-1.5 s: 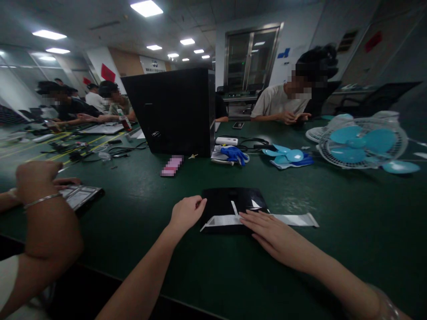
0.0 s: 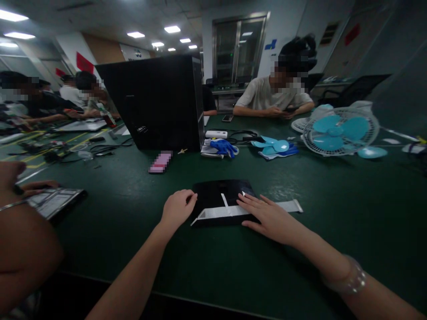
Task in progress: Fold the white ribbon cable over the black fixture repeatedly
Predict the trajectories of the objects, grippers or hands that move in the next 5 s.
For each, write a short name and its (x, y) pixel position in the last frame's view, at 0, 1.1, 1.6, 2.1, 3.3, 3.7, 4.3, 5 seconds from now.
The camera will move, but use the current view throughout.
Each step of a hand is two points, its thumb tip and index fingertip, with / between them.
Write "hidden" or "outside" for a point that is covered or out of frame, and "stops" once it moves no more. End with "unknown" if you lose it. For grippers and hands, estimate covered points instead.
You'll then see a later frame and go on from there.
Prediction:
white ribbon cable: (246, 210) (366, 210) (392, 215) (397, 214) (250, 226) (251, 235) (252, 246) (247, 214)
glossy black fixture plate: (225, 202) (357, 194) (384, 199) (389, 199) hidden hidden (239, 197) (236, 200)
left hand: (195, 196)/(195, 201) (197, 198)/(198, 200) (197, 199)/(198, 201) (198, 199)/(199, 201) (213, 216)/(215, 217) (213, 217)/(213, 220) (214, 222)/(209, 224) (212, 214)/(215, 209)
right hand: (243, 223)/(236, 202) (351, 205)/(365, 205) (370, 202)/(391, 208) (384, 213)/(387, 213) unknown

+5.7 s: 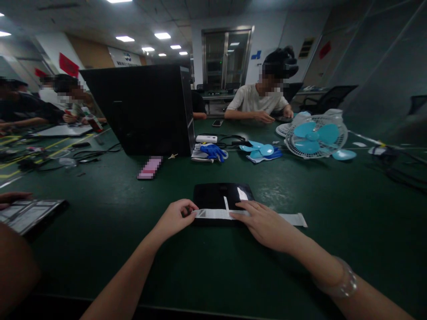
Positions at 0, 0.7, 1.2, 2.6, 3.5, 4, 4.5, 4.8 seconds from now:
white ribbon cable: (246, 215) (246, 216) (256, 212) (359, 204) (241, 228) (241, 230) (240, 230) (239, 236)
glossy black fixture plate: (225, 204) (225, 204) (234, 199) (364, 200) (364, 200) (362, 201) (247, 191) (228, 205)
left hand: (197, 213)/(198, 212) (193, 202)/(192, 199) (189, 199)/(190, 199) (188, 198)/(188, 198) (204, 223)/(208, 222) (202, 218)/(206, 220) stops
right hand: (246, 223)/(229, 213) (237, 228)/(223, 209) (245, 218)/(243, 194) (352, 202)/(357, 197) (262, 223)/(247, 206) (316, 191)/(309, 184) (264, 213)/(249, 199) (250, 229)/(231, 215)

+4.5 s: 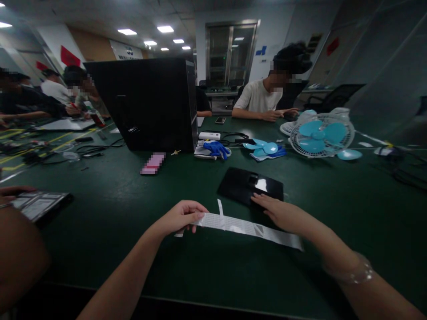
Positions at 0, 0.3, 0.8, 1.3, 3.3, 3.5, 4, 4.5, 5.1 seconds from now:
white ribbon cable: (244, 227) (243, 233) (243, 213) (249, 211) hidden (358, 205) (364, 205) (362, 199) (242, 220)
glossy black fixture plate: (251, 188) (231, 202) (230, 201) (230, 201) hidden (367, 199) (374, 200) stops
left hand: (205, 215)/(208, 217) (205, 217)/(208, 218) (204, 209)/(206, 206) (207, 216)/(201, 216) (197, 198)/(196, 209) (197, 199)/(196, 209) (197, 198)/(196, 209) (197, 198)/(196, 208) (201, 202)/(208, 202)
right hand: (267, 211)/(252, 197) (254, 226)/(235, 212) (250, 219)/(232, 211) (255, 217)/(235, 210) unknown

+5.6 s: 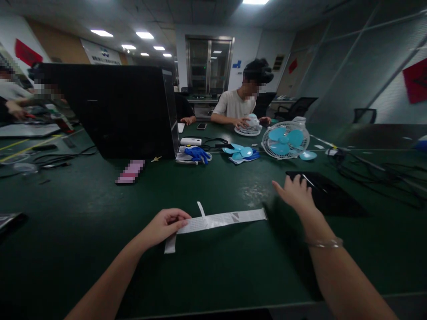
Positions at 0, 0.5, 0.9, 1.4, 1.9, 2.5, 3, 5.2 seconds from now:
white ribbon cable: (219, 220) (219, 225) (223, 235) (220, 233) (225, 212) (229, 215) (228, 215) hidden
glossy black fixture plate: (324, 192) (309, 188) (234, 185) (210, 206) (209, 205) (209, 205) (209, 205) hidden
left hand: (187, 222)/(191, 222) (185, 225)/(189, 225) (187, 229)/(189, 230) (188, 227)/(190, 227) (185, 220)/(187, 210) (187, 220)/(184, 221) (183, 210)/(182, 216) (182, 210)/(181, 216)
right hand: (272, 182)/(285, 178) (283, 194)/(287, 190) (255, 209)/(234, 196) (234, 227)/(215, 220) (232, 216)/(218, 210) (225, 223)/(212, 212) (220, 231)/(207, 217) unknown

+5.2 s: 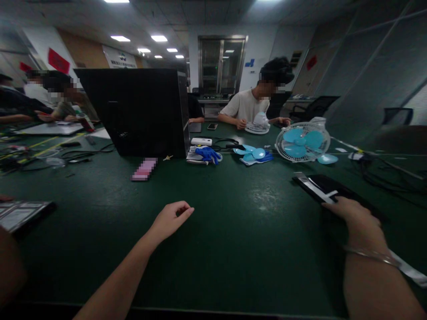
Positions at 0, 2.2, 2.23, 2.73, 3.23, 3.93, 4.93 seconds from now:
white ribbon cable: hidden (294, 187) (295, 187) (234, 224) (235, 231) (228, 242) (235, 221)
glossy black fixture plate: hidden (340, 198) (340, 198) (340, 198) (329, 196) (225, 212) (217, 211)
left hand: (193, 209)/(191, 214) (191, 205)/(192, 202) (190, 203)/(191, 199) (203, 229)/(205, 229) (200, 225)/(198, 230) (195, 231)/(191, 233) (196, 221)/(195, 217)

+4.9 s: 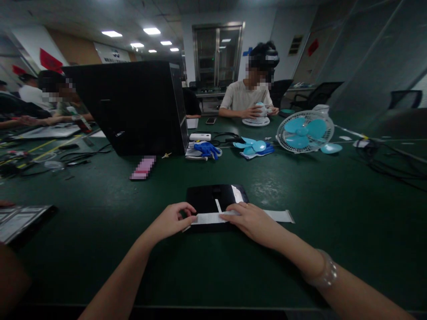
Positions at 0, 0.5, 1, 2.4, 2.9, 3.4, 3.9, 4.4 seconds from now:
white ribbon cable: (237, 217) (238, 218) (238, 218) (338, 197) (336, 192) (334, 186) (246, 210) (234, 220)
glossy black fixture plate: (218, 207) (218, 207) (218, 207) (338, 190) stops
left hand: (196, 219)/(196, 215) (197, 220)/(196, 218) (191, 208)/(187, 214) (184, 199)/(182, 205) (184, 199)/(182, 205) (183, 198)/(184, 203) (182, 195)/(189, 187) (199, 219)/(202, 223)
right hand: (234, 222)/(219, 216) (231, 226)/(218, 217) (229, 231)/(219, 207) (327, 186)/(342, 194) unknown

